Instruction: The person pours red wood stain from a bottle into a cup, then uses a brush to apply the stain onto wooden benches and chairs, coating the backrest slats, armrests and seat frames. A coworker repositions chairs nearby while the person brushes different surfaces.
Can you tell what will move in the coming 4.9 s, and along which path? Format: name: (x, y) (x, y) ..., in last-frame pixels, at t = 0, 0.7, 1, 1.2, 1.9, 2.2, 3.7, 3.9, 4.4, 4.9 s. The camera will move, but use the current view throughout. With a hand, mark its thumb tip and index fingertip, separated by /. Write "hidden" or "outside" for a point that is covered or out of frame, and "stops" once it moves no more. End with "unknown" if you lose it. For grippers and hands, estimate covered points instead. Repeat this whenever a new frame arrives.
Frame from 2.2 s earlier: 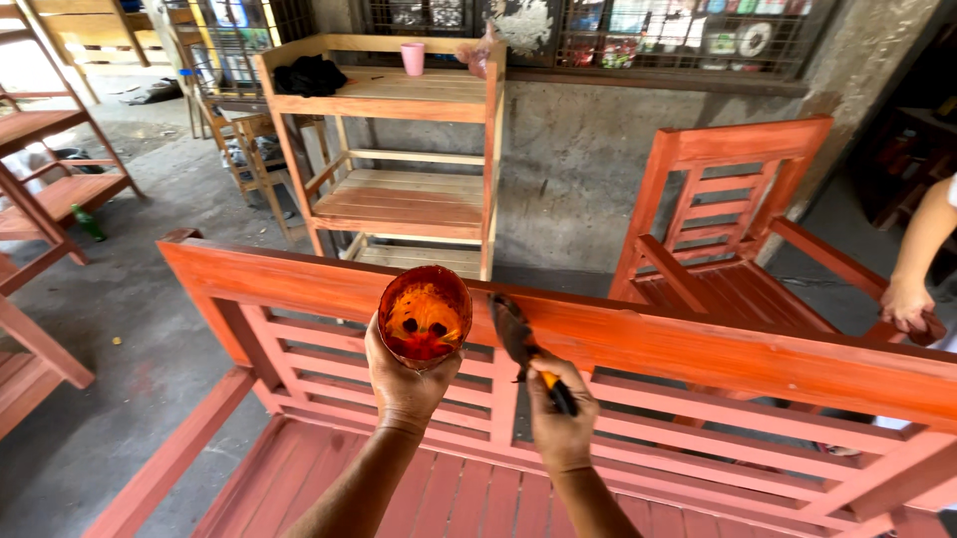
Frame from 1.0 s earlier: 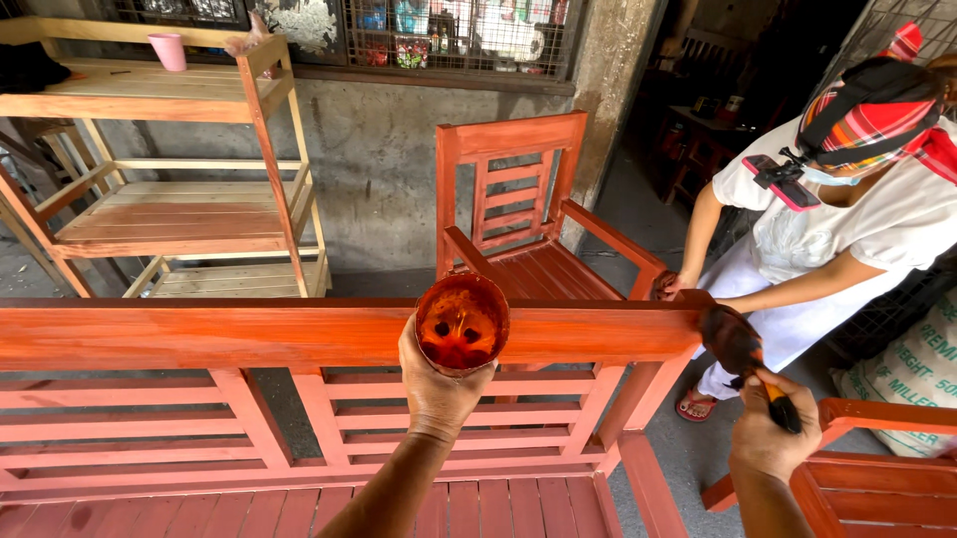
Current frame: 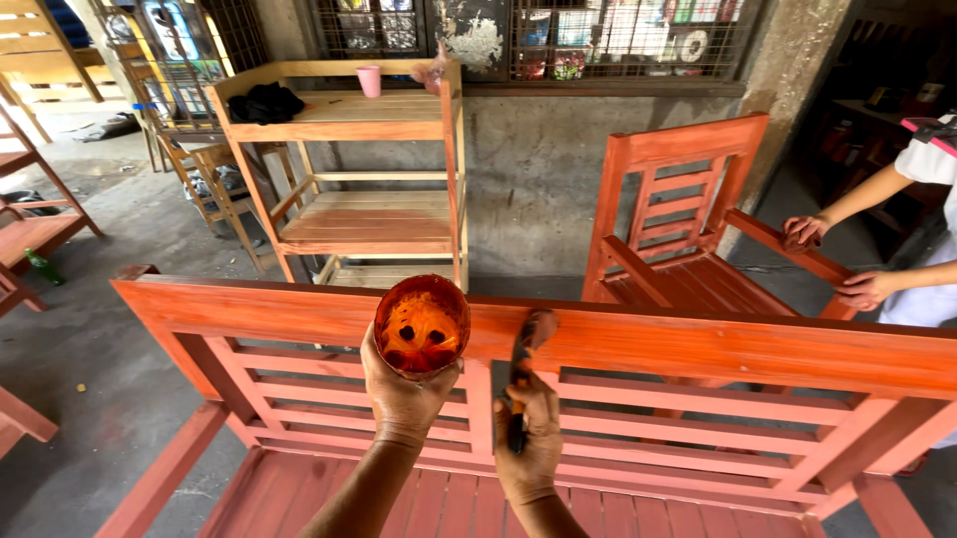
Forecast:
red-stained plastic cup: (422, 327) (542, 318) (603, 329) (609, 332) (607, 329) (621, 330) (420, 324) (350, 329) (420, 320) (478, 334)
paintbrush with yellow and black handle: (522, 377) (689, 403) (846, 427) (765, 417) (780, 424) (694, 424) (541, 378) (447, 377) (591, 374) (802, 381)
left hand: (456, 359)/(383, 317) (572, 353)/(501, 301) (637, 368)/(562, 311) (643, 375)/(569, 316) (639, 370)/(567, 313) (652, 368)/(583, 310) (453, 356)/(379, 315) (388, 357)/(309, 323) (452, 352)/(376, 315) (511, 367)/(433, 323)
right hand: (499, 401)/(508, 390) (686, 419)/(694, 406) (837, 431)/(846, 430) (765, 418)/(771, 418) (776, 427)/(782, 427) (694, 440)/(694, 434) (500, 392)/(521, 380) (427, 402)/(435, 384) (589, 394)/(591, 379) (800, 397)/(811, 392)

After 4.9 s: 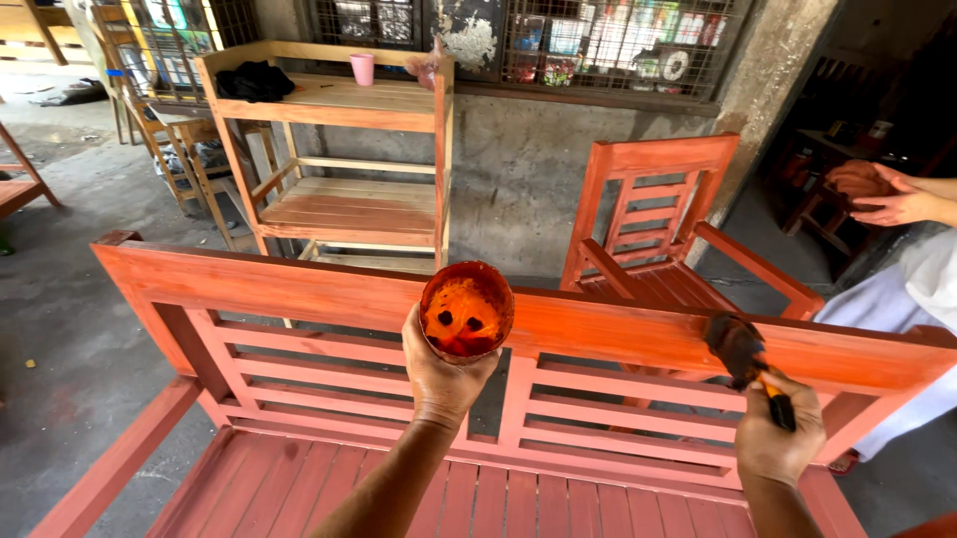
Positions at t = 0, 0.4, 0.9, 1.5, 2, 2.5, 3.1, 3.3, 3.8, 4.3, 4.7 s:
red-stained plastic cup: (467, 312) (365, 303) (184, 281) (172, 302) (301, 360) (254, 387) (78, 369) (71, 374) (110, 385) (108, 376) (121, 384)
paintbrush with yellow and black handle: (754, 371) (560, 359) (296, 347) (287, 351) (504, 389) (505, 390) (223, 347) (180, 337) (65, 373) (61, 366) (159, 328)
left hand: (495, 345)/(424, 299) (398, 334)/(327, 292) (217, 309)/(145, 273) (208, 329)/(134, 293) (329, 390)/(267, 349) (283, 417)/(216, 379) (111, 391)/(38, 361) (98, 398)/(29, 367) (136, 412)/(66, 359) (117, 407)/(106, 362) (128, 418)/(96, 361)
right hand: (752, 386)/(761, 381) (540, 373)/(554, 363) (275, 370)/(282, 355) (294, 373)/(285, 357) (508, 412)/(506, 399) (499, 399)/(502, 398) (215, 362)/(218, 353) (184, 344)/(177, 336) (63, 388)/(55, 375) (70, 378)/(51, 371) (163, 324)/(162, 319)

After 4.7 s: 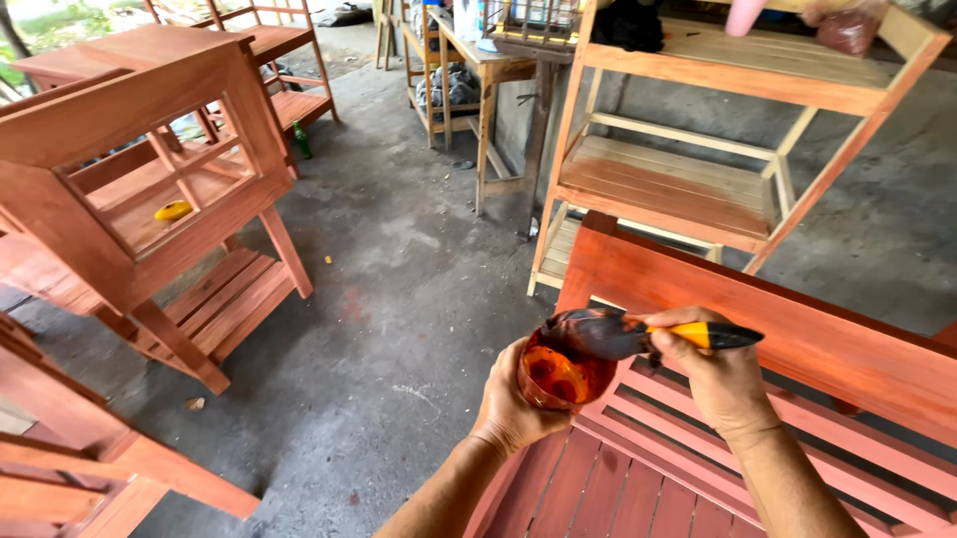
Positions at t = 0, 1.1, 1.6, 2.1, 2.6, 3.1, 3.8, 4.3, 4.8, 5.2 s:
red-stained plastic cup: (562, 369) (467, 368) (459, 378) (443, 431) (428, 461) (416, 468) (397, 471) (387, 477) (395, 467) (415, 453)
paintbrush with yellow and black handle: (650, 335) (553, 391) (535, 426) outside outside outside outside outside outside outside
left hand: (569, 410)/(536, 335) (494, 398)/(445, 354) (482, 417)/(433, 362) (459, 482)/(405, 412) (446, 517)/(392, 438) (435, 526)/(381, 445) (417, 525)/(363, 450) (406, 534)/(354, 456) (414, 521)/(363, 447) (432, 506)/(383, 434)
right hand: (659, 332)/(654, 324) (556, 397)/(555, 394) (529, 433)/(532, 426) outside outside outside outside outside outside outside

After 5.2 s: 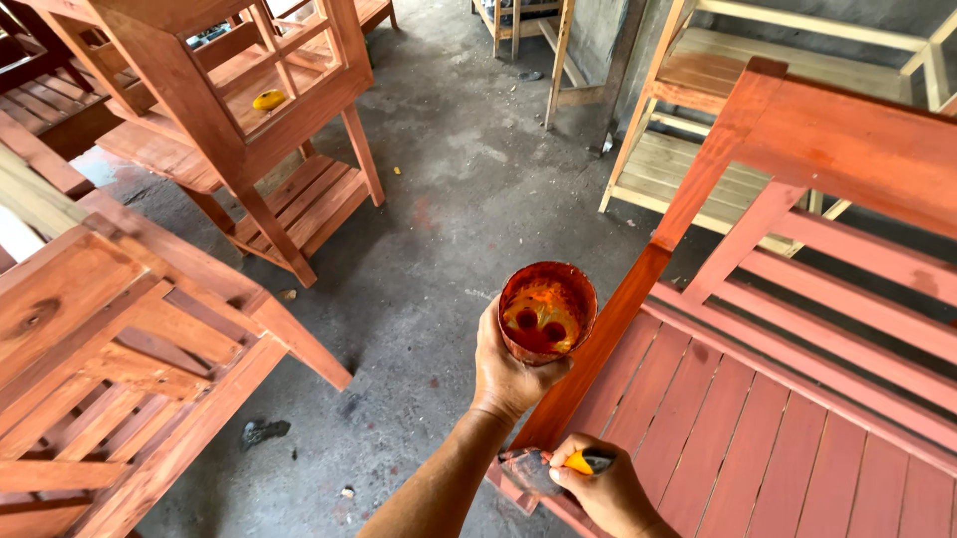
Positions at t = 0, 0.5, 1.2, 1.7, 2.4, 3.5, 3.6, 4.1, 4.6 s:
red-stained plastic cup: (547, 312) (585, 269) (607, 288) (665, 320) (657, 383) (631, 381) (626, 378) (613, 391) (600, 401)
paintbrush with yellow and black handle: (559, 466) (660, 303) (647, 338) (752, 242) (691, 266) (657, 331) (670, 326) (707, 269) (645, 355)
left hand: (565, 360)/(515, 294) (604, 308)/(555, 248) (636, 314)/(586, 265) (694, 357)/(635, 299) (675, 417)/(625, 353) (649, 415)/(608, 359) (648, 413)/(603, 358) (631, 427)/(584, 374) (621, 441)/(568, 383)
right hand: (554, 472)/(558, 469) (654, 309)/(655, 304) (628, 348)/(631, 341) (748, 237)/(751, 238) (682, 258)/(686, 259) (654, 339)/(655, 334) (670, 328)/(671, 324) (694, 260)/(707, 263) (632, 360)/(638, 357)

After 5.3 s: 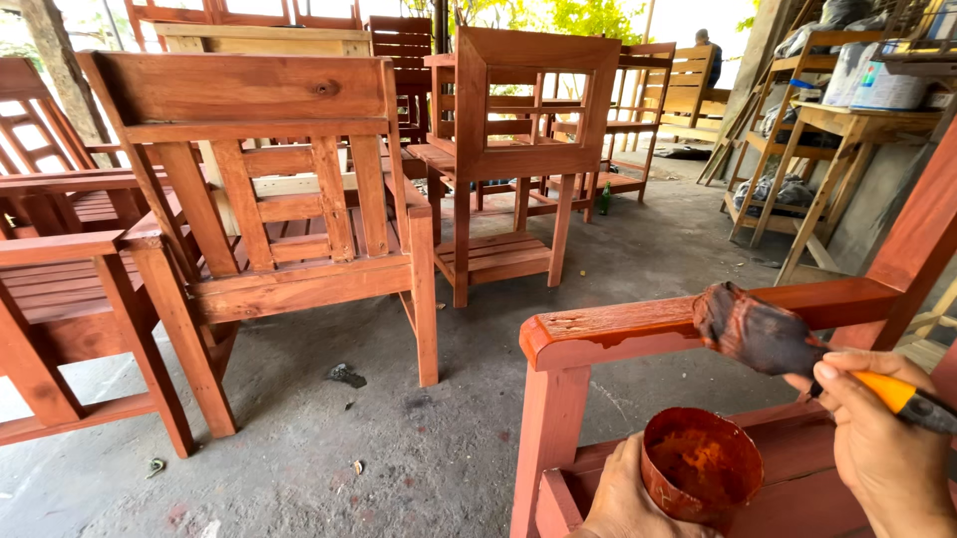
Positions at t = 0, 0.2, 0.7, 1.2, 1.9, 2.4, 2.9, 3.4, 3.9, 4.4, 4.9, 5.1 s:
red-stained plastic cup: (700, 466) (703, 476) (687, 471) (695, 470) (694, 474) (708, 473) (673, 459) (664, 468) (706, 503) (719, 508) (719, 516) (724, 507)
paintbrush with yellow and black handle: (830, 369) (768, 394) (744, 377) (912, 378) outside (929, 276) (609, 293) (737, 306) (628, 411) (648, 403) (611, 443) (620, 409)
left hand: (723, 536)/(672, 429) outside/(689, 442) (693, 535)/(649, 433) outside/(669, 433) (710, 529)/(655, 426) (718, 520)/(661, 428) (691, 526)/(645, 427) outside/(637, 432) outside/(651, 458) (692, 537)/(660, 456) outside/(659, 463) outside/(666, 458)
right hand: (827, 367)/(833, 375) (783, 411)/(788, 402) (746, 386)/(748, 380) (895, 364)/(899, 373) (929, 322)/(945, 325) (902, 264)/(899, 262) (589, 306)/(586, 292) (731, 328)/(724, 312) (632, 429)/(632, 422) (648, 422)/(647, 415) (626, 459)/(618, 451) (625, 433)/(619, 427)

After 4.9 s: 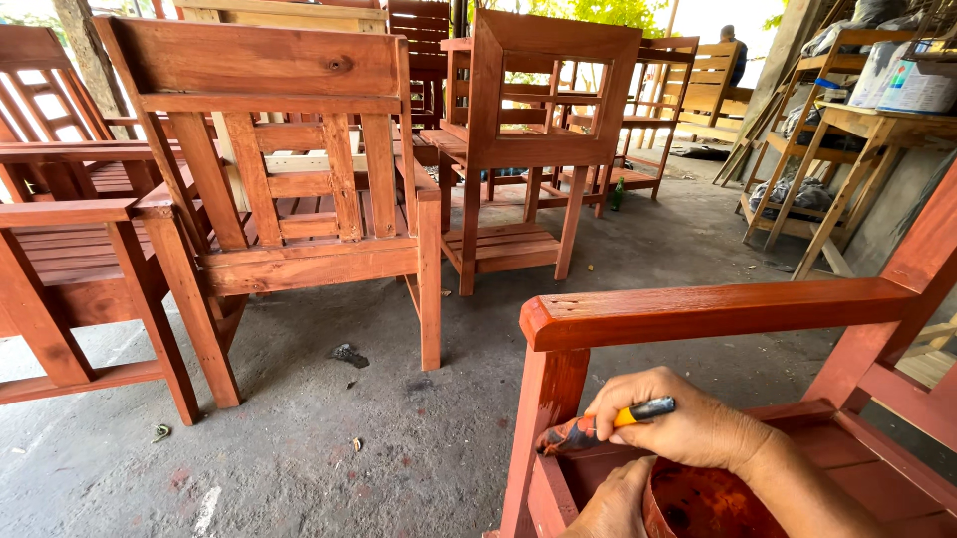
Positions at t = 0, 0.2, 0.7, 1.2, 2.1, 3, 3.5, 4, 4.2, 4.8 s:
red-stained plastic cup: (710, 505) (715, 497) (714, 501) (733, 501) (753, 506) (706, 439) (686, 406) (692, 305) (684, 290) (702, 313)
paintbrush with yellow and black handle: (604, 424) (614, 390) (585, 431) (591, 414) (721, 359) (817, 435) (729, 503) (638, 445) (610, 464) (664, 436)
left hand: (673, 533)/(653, 451) (672, 527)/(660, 446) (672, 522)/(656, 446) (693, 520)/(690, 457) (710, 529)/(696, 470) (723, 534)/(714, 397) (702, 472)/(679, 354) (724, 361)/(680, 265) (716, 338)/(657, 245) (729, 384)/(688, 282)
right hand: (618, 440)/(610, 432) (617, 414)/(611, 407) (596, 451)/(589, 446) (596, 435)/(593, 431) (715, 382)/(712, 376) (750, 442)/(753, 402) (701, 479)/(688, 451) (641, 481)/(629, 465) (615, 500)/(608, 491) (664, 416)/(669, 403)

